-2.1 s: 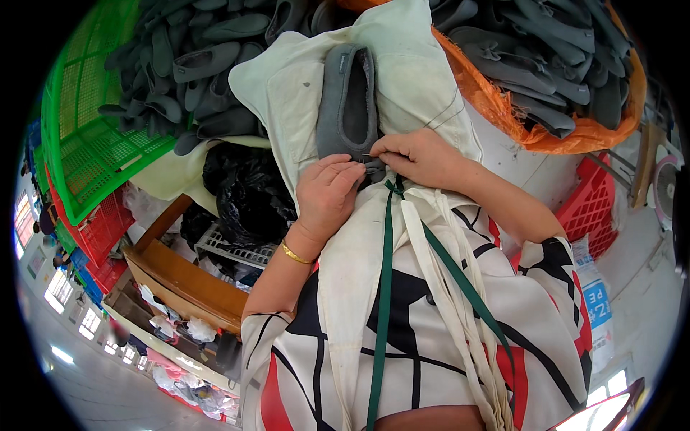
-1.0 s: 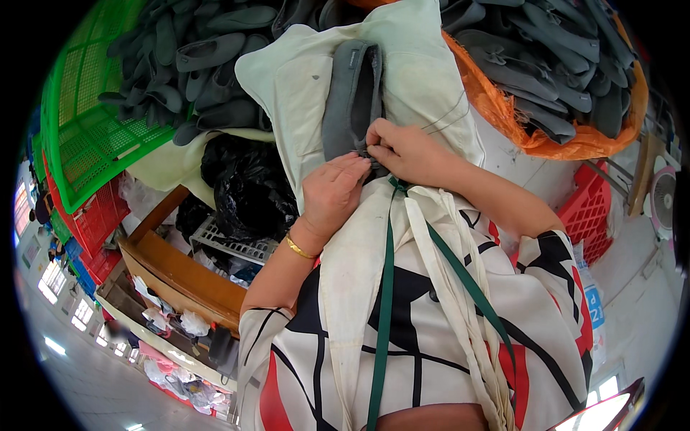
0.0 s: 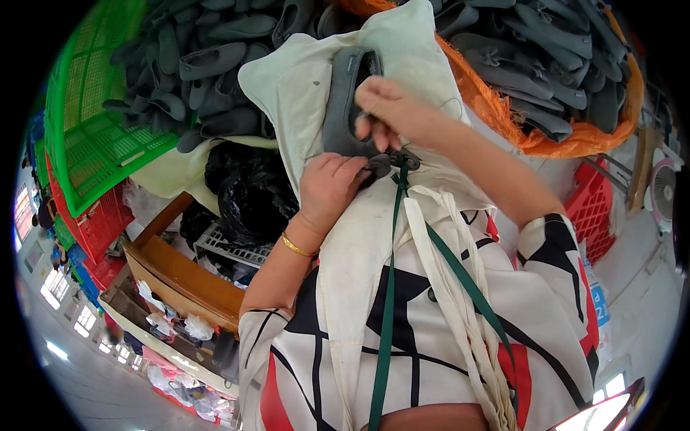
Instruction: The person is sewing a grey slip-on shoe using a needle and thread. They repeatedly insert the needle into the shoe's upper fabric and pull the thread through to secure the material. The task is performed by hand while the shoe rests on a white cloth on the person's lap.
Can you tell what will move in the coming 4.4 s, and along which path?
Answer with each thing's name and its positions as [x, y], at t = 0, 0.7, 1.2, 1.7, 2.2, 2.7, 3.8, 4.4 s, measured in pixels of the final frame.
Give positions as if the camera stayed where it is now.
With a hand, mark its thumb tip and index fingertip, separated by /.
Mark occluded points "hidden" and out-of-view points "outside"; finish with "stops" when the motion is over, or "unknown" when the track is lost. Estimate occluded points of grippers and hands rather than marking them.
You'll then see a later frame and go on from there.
sewing needle with dark thread: [359, 99] [394, 84] [370, 161] [368, 162] [363, 161] [360, 157] hidden [495, 16]
right hand: [360, 95]/[360, 108] [406, 91]/[400, 89] [386, 167]/[382, 160] [386, 169]/[387, 163] [376, 169]/[380, 161] [364, 155]/[372, 147] [339, 114]/[346, 124] [519, 23]/[515, 17]

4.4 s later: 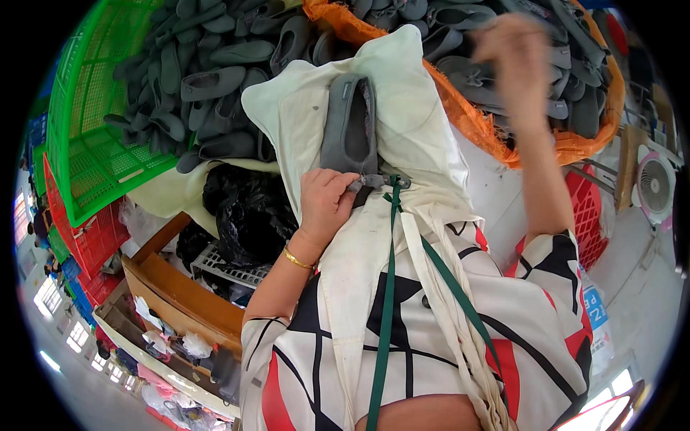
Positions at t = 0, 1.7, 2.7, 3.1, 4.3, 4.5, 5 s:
grey slip-on shoe with bow: [349, 131] [314, 143] [307, 150] [310, 151] [314, 150] [312, 147] [326, 147]
sewing needle with dark thread: [478, 43] [441, 82] [297, 140] [304, 139] [344, 117] [391, 114] [357, 117]
left hand: [351, 190]/[357, 178] [272, 106]/[267, 90] [299, 151]/[286, 148] [303, 151]/[293, 150] [280, 142]/[277, 144] [288, 145]/[280, 142] [303, 122]/[278, 143]
right hand: [499, 48]/[495, 42] [448, 84]/[457, 81] [312, 144]/[299, 134] [314, 145]/[315, 133] [361, 76]/[364, 101] [398, 110]/[400, 116] [363, 112]/[359, 107]

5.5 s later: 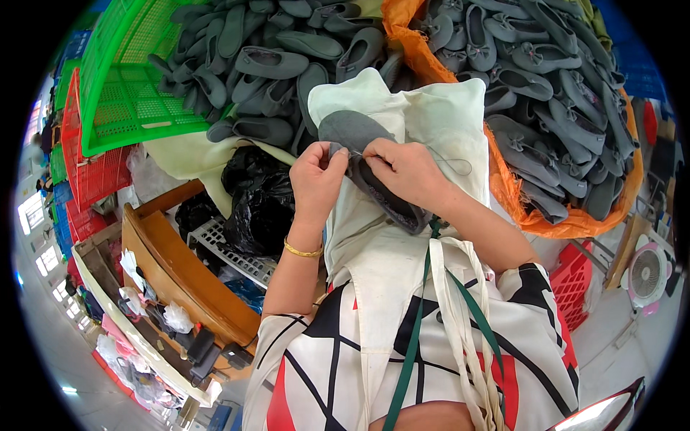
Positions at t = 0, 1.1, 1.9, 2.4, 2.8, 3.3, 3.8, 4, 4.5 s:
grey slip-on shoe with bow: [372, 176] [372, 176] [374, 175] [378, 174] [379, 174] [376, 175] [378, 176] [382, 178] [386, 178]
sewing needle with dark thread: [362, 157] [357, 151] [358, 150] [357, 152] [357, 151] [356, 147] [342, 145] [330, 124] [344, 140]
right hand: [372, 158]/[371, 156] [370, 154]/[368, 151] [365, 149]/[367, 146] [370, 155]/[363, 148] [372, 154]/[364, 148] [366, 145]/[367, 141] [354, 149]/[357, 144] [336, 127]/[340, 122] [352, 142]/[355, 137]

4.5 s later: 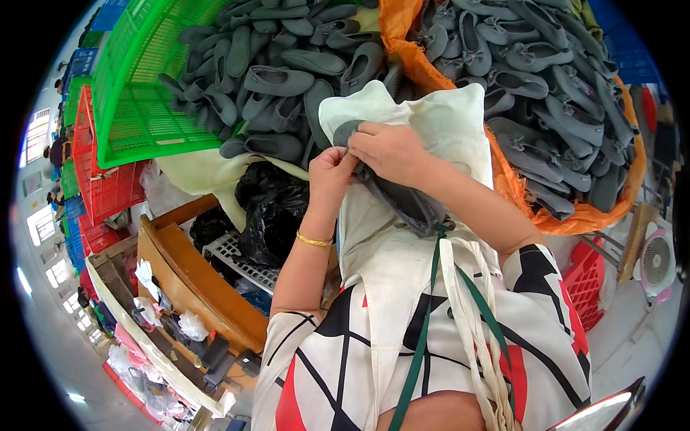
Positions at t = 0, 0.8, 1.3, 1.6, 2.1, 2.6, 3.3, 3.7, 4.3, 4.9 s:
grey slip-on shoe with bow: [390, 183] [385, 175] [385, 177] [386, 184] [384, 179] [401, 215] [403, 215] [393, 214] [400, 211] [399, 209]
sewing needle with dark thread: [349, 149] [587, 92] [392, 120] [357, 120] [407, 158] [465, 162] [457, 190] [415, 176] [520, 197] [538, 215]
left hand: [356, 150]/[356, 158] [355, 172]/[354, 163] [370, 171]/[349, 149] [365, 162]/[351, 144] [380, 144]/[391, 127] [411, 173]/[416, 161] [411, 170]/[411, 177] [404, 173]/[401, 177] [399, 169]/[399, 176] [412, 176]/[403, 172]
right hand: [357, 151]/[360, 145] [604, 92]/[603, 100] [397, 128]/[396, 121] [360, 107]/[353, 129] [428, 136]/[419, 159] [465, 171]/[468, 162] [459, 199]/[457, 195] [422, 178]/[422, 174] [528, 191]/[527, 195] [552, 216]/[549, 218]

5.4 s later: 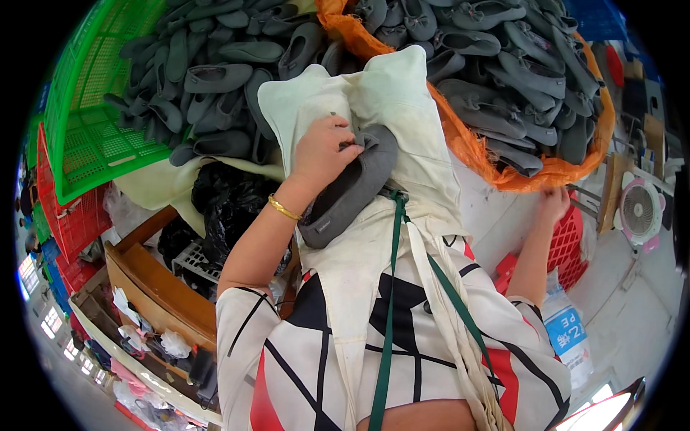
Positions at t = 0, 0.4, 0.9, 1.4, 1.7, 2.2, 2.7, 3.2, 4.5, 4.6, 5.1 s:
sewing needle with dark thread: [550, 191] [397, 156] [367, 149] [351, 147] [473, 121] [558, 137] [628, 140] [391, 148] [372, 148] stops
left hand: [357, 149]/[351, 144] [369, 160]/[362, 171] [360, 157]/[359, 163] [356, 152]/[357, 155] [357, 157]/[355, 155] [363, 156]/[356, 157] [369, 152]/[367, 155] [357, 143]/[353, 144] stops
right hand: [554, 185]/[556, 182] [401, 165]/[406, 159] [378, 153]/[378, 151] [360, 149]/[362, 146] [493, 109]/[486, 113] [576, 142]/[572, 146] [639, 152]/[634, 151] [405, 161]/[404, 158] [378, 157]/[388, 150] stops

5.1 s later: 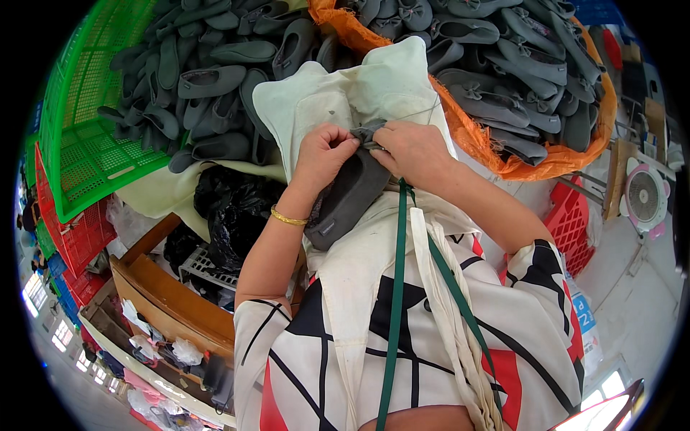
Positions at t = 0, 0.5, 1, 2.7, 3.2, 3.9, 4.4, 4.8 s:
grey slip-on shoe with bow: [350, 187] [348, 187] [350, 183] [366, 165] [351, 173] [351, 188] [366, 121] [478, 86]
sewing needle with dark thread: [372, 144] [371, 167] hidden hidden hidden hidden hidden hidden
left hand: [355, 143]/[351, 144] [351, 144]/[348, 146] [329, 133]/[296, 97] [372, 174]/[374, 174] [353, 182]/[357, 165] [375, 188]/[362, 192] [366, 149]/[364, 141] [360, 151]/[363, 143]
right hand: [378, 155]/[387, 146] [379, 179]/[385, 169] [431, 170]/[451, 145] [427, 133]/[422, 136] [396, 154]/[412, 161] [375, 168]/[381, 157] [432, 120]/[428, 126] [493, 84]/[476, 81]

